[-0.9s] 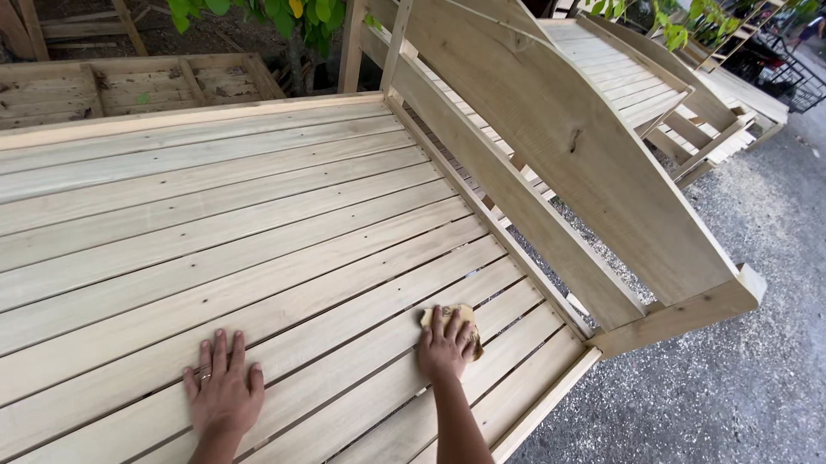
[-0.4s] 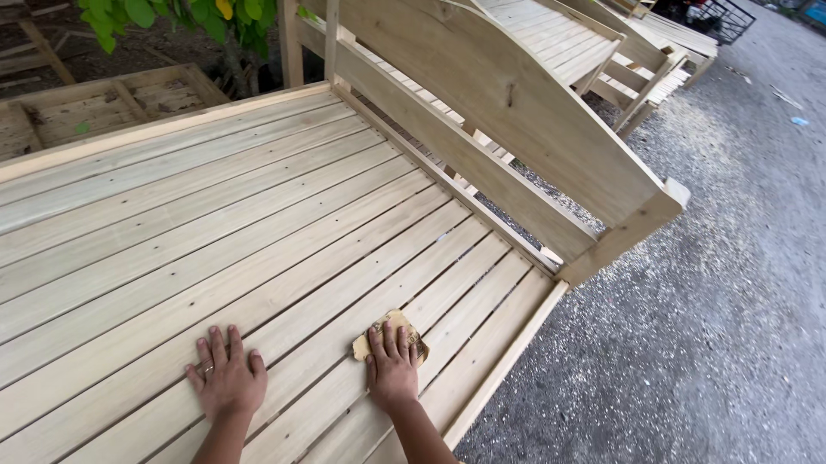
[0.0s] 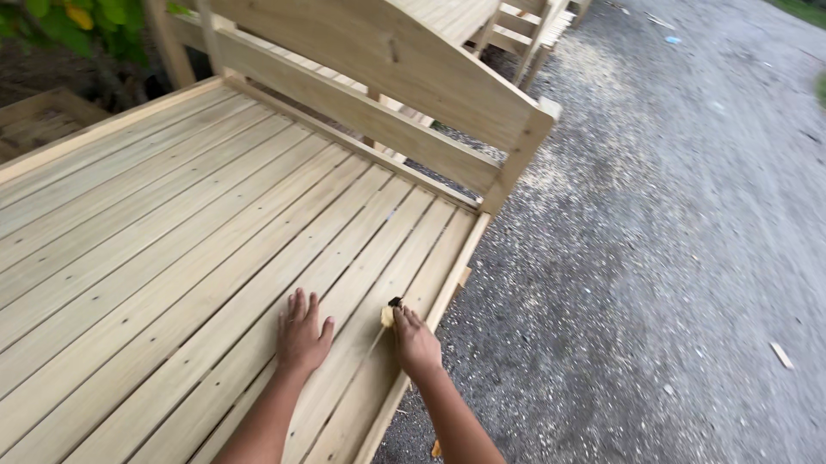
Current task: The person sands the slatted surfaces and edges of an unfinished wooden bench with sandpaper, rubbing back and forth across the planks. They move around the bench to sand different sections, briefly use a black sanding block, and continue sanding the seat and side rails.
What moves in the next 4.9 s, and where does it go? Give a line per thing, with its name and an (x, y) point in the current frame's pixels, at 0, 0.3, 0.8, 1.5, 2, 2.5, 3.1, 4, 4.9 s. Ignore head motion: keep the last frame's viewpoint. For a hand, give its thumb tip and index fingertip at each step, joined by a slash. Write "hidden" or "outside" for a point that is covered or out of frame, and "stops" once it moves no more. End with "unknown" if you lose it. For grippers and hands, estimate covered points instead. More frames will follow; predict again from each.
worn black and tan sandpaper sheet: (391, 313) (501, 293) (657, 285) (663, 185) (650, 134) (619, 84) (575, 47) (593, 31) outside
left hand: (340, 306)/(315, 272) (451, 298)/(437, 257) (614, 277)/(605, 239) (641, 190)/(630, 168) (641, 126)/(634, 129) (608, 74)/(605, 80) (564, 41)/(562, 46) (581, 29)/(579, 31) (572, 13)/(570, 14)
right hand: (393, 313)/(391, 292) (500, 294)/(503, 275) (656, 284)/(661, 265) (664, 181)/(664, 166) (677, 110)/(662, 114) (634, 62)/(627, 67) (589, 33)/(586, 34) (613, 18)/(600, 15) outside

